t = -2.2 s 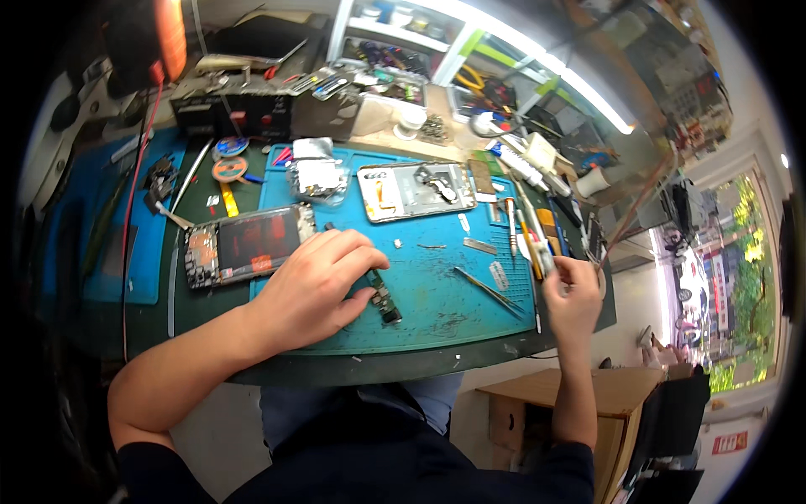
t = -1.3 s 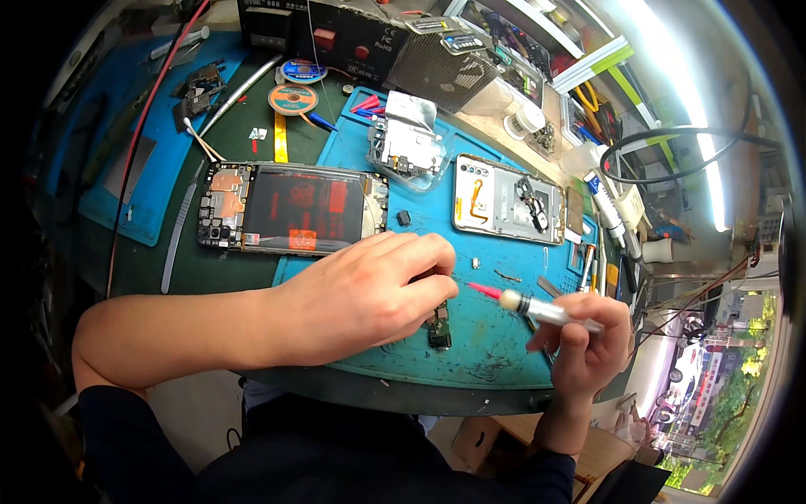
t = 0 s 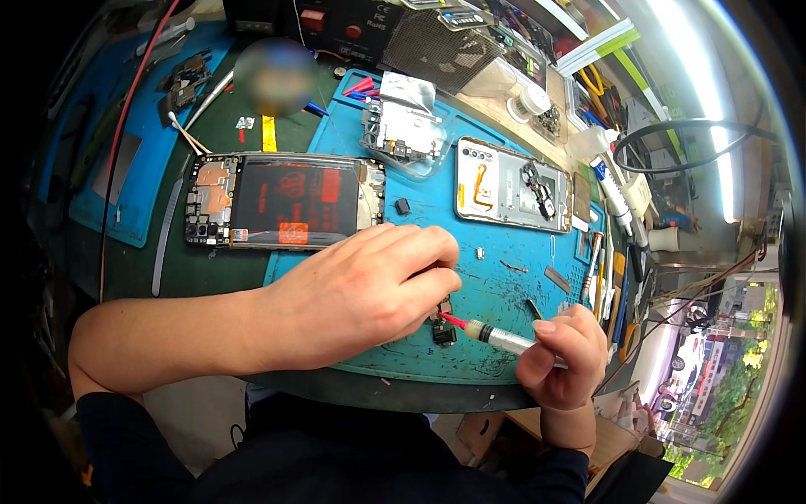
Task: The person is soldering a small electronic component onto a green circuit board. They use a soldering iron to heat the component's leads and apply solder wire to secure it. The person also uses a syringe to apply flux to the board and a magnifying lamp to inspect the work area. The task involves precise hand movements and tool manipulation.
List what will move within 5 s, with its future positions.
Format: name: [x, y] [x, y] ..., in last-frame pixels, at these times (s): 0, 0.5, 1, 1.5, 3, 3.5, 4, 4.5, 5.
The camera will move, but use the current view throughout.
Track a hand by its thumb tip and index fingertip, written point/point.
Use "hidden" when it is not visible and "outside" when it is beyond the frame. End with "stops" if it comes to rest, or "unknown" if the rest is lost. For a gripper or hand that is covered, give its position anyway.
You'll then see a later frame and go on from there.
small green circuit board: hidden [442, 318] [443, 318] [442, 317] [436, 303] [435, 305] [440, 309] [441, 308] [441, 315]
flux syringe with pink tip: [501, 339] [500, 338] [500, 339] [619, 320] hidden hidden hidden hidden hidden
blue and yellow soldering iron: hidden hidden hidden hidden hidden hidden hidden [596, 352] [533, 367]
right hand: [527, 337]/[538, 315] [526, 335]/[535, 317] [528, 334]/[535, 320] [645, 358]/[645, 316] unknown

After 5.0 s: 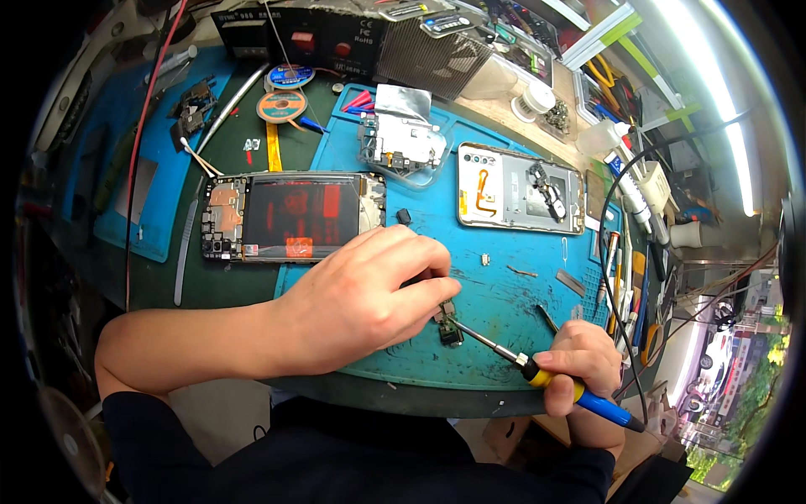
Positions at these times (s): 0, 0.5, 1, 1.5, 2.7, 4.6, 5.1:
blue and yellow soldering iron: [539, 374] [534, 371] [530, 373] [528, 374] [522, 378] [522, 383] [517, 383]
thin solder wire: [281, 48] [281, 55] [280, 55] [278, 54] [279, 71] hidden hidden
right hand: [545, 373]/[539, 357] [538, 376]/[532, 355] [535, 379]/[529, 356] [534, 382]/[527, 357] [530, 386]/[520, 363] [525, 396]/[522, 368] [518, 392]/[515, 368]

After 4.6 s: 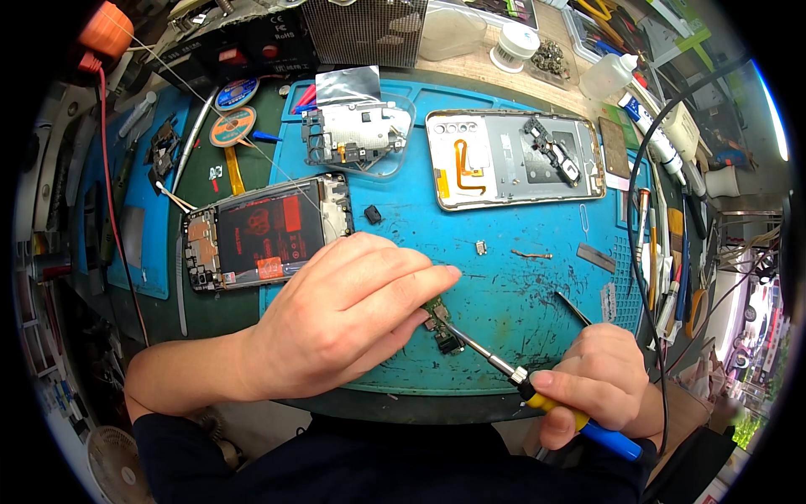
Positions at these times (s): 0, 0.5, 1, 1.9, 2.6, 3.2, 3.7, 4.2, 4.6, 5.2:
small green circuit board: hidden hidden hidden [437, 326] [433, 321] [432, 338] [434, 337] [435, 336] [431, 340] [449, 348]
blue and yellow soldering iron: [535, 392] [529, 392] [532, 392] [569, 385] [647, 346] [641, 347] [637, 343] [633, 345] [742, 326] hidden
thin solder wire: hidden hidden hidden [210, 104] [212, 80] [203, 100] [219, 87] [221, 85] [174, 55] outside
right hand: [537, 408]/[535, 375] [530, 403]/[527, 375] [533, 403]/[530, 372] [567, 414]/[570, 371] [655, 368]/[666, 318] [652, 367]/[660, 321] [648, 365]/[654, 319] [645, 372]/[650, 322] [743, 375]/[748, 326] unknown

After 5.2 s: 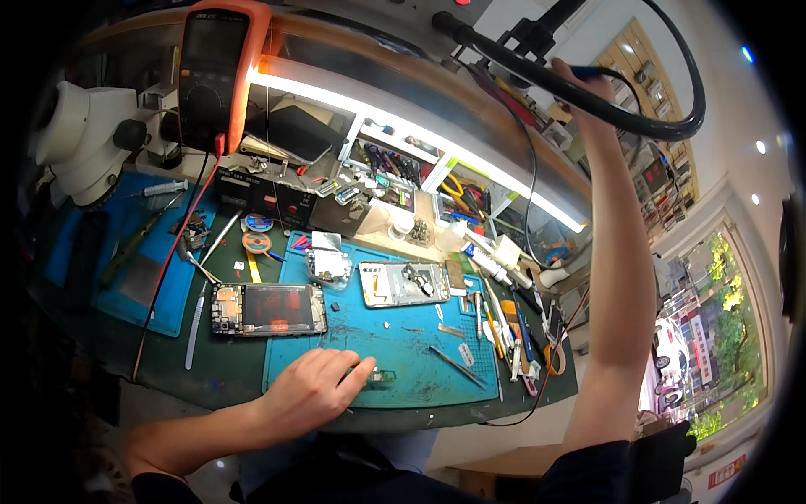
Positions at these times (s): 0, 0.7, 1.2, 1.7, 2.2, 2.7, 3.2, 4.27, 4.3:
small green circuit board: [378, 377] [368, 372] [398, 380] stops
thin solder wire: [267, 141] [244, 142] [253, 146] hidden hidden hidden hidden hidden hidden
small translucent squeeze bottle: [451, 236] [451, 236] [451, 236] [453, 235] [453, 292] [473, 335] [476, 344] [463, 240] [468, 242]
white toothbrush: hidden hidden hidden [499, 306] [504, 350] [474, 399] [474, 400] [501, 395] [501, 394]
left hand: [350, 385]/[371, 363] [345, 383]/[363, 355] [377, 365]/[389, 346] [441, 245]/[445, 208] [451, 304]/[450, 273] [436, 331]/[468, 320] [438, 333]/[465, 325] [457, 260]/[447, 202] [447, 270]/[442, 218]
right hand: [554, 62]/[559, 85] [539, 231]/[519, 238] [521, 320]/[523, 316] [496, 286]/[500, 289] [509, 340]/[491, 338] [487, 405]/[460, 389] [487, 406]/[460, 392] [510, 402]/[487, 386] [511, 403]/[488, 386]

